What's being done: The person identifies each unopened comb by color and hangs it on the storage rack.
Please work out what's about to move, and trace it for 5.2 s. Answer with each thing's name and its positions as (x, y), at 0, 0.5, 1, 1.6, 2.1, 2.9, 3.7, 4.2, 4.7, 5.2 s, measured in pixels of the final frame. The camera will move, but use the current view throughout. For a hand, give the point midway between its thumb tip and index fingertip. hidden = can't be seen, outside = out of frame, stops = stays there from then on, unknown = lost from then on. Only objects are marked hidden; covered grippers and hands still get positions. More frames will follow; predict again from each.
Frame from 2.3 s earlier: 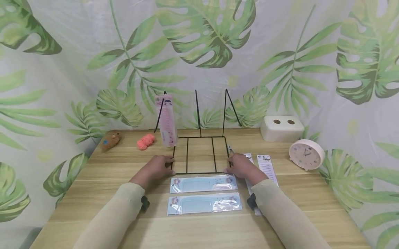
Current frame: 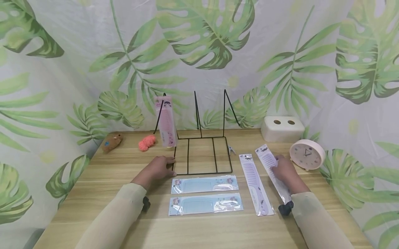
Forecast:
purple packaged comb: (273, 172) (275, 150) (266, 146) (211, 156) (201, 155) (198, 130) (198, 120) (196, 119) stops
right hand: (266, 162) (270, 142) (258, 142) (207, 150) (198, 149) (196, 122) (195, 116) (193, 117) (193, 119) (196, 119)

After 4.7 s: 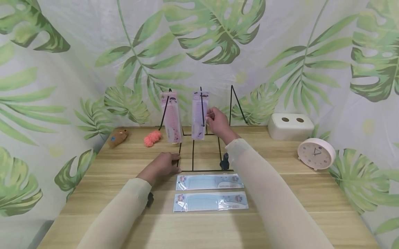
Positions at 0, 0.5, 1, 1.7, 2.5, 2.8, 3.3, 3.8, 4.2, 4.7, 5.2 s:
purple packaged comb: (262, 188) (262, 188) (262, 188) (262, 183) (270, 167) (276, 150) (272, 146) (244, 152) (217, 156) (215, 154) (210, 139)
right hand: (199, 115) (202, 116) (219, 145) (254, 173) (266, 158) (271, 145) (263, 146) (240, 153) (216, 154) (213, 152) (208, 137)

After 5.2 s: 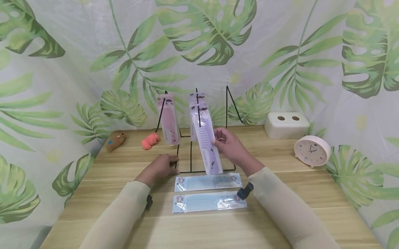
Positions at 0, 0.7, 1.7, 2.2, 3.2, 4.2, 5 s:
purple packaged comb: (206, 140) (198, 125) (197, 121) stops
right hand: (204, 138) (197, 125) (196, 123) (196, 122) (202, 123) (211, 197) (216, 202)

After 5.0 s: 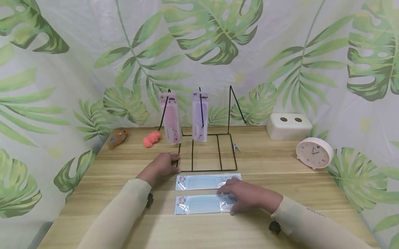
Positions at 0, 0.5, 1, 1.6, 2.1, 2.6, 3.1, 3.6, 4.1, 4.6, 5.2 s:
blue packaged comb: (211, 204) (211, 203) (216, 177) (242, 151) (242, 150) (237, 128) (234, 121) (230, 116) stops
right hand: (217, 202) (218, 201) (222, 182) (234, 160) (236, 159) (234, 138) (231, 130) (226, 125) (225, 123) (226, 123) (224, 134)

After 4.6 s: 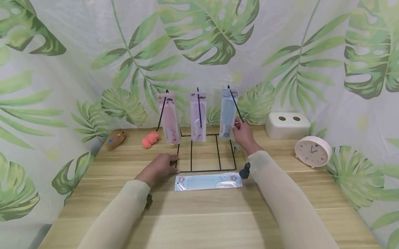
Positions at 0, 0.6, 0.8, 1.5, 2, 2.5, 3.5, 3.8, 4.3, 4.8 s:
blue packaged comb: (208, 182) (208, 182) (208, 182) (208, 184) (214, 195) (215, 195) (240, 152) (241, 150) (237, 135) (232, 121)
right hand: (224, 123) (222, 134) (214, 155) (214, 180) (219, 193) (220, 193) (234, 162) (235, 160) (234, 145) (229, 131)

